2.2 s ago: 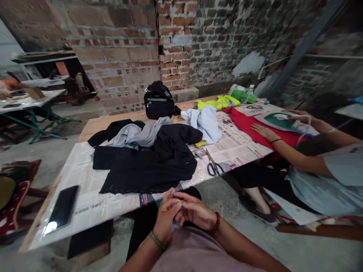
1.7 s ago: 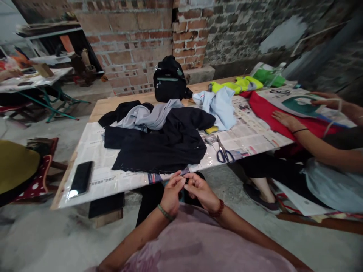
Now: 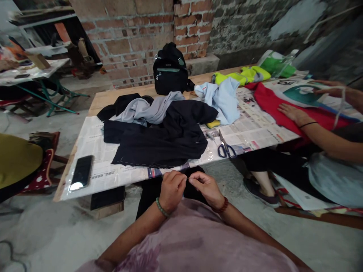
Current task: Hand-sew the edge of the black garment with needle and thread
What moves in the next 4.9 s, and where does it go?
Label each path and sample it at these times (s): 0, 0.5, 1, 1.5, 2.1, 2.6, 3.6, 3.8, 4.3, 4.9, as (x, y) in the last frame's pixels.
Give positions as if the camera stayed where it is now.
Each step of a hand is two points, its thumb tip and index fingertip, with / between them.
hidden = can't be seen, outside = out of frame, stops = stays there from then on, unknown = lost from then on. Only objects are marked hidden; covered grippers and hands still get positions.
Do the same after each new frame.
thin black sewing thread: (188, 179) (194, 182) (209, 180) (223, 178) (220, 169) (201, 168) (182, 179) (183, 177) (186, 174) (189, 173)
left hand: (186, 179)/(191, 179) (178, 175)/(181, 176) (182, 173)/(183, 174) (198, 140)/(201, 138) (200, 137)/(203, 138) (190, 156)/(190, 157) (181, 177)/(181, 175) (183, 176)/(183, 175) (186, 174)/(185, 173) (189, 174)/(189, 173)
right hand: (190, 179)/(190, 181) (198, 183)/(200, 187) (287, 245)/(268, 251) (231, 169)/(230, 172) (226, 165)/(225, 168) (207, 167)/(206, 169) (184, 176)/(182, 176) (185, 175)/(183, 175) (188, 173)/(186, 173) (191, 172)/(189, 173)

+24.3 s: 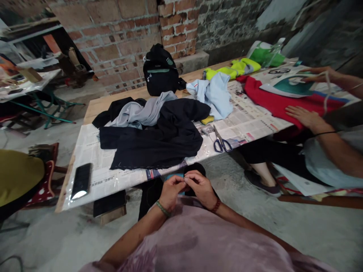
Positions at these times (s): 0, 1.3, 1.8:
left hand: (188, 183)/(186, 183) (182, 180)/(182, 182) (178, 176)/(177, 178)
right hand: (187, 178)/(185, 180) (191, 187)/(190, 184) (200, 186)/(201, 183)

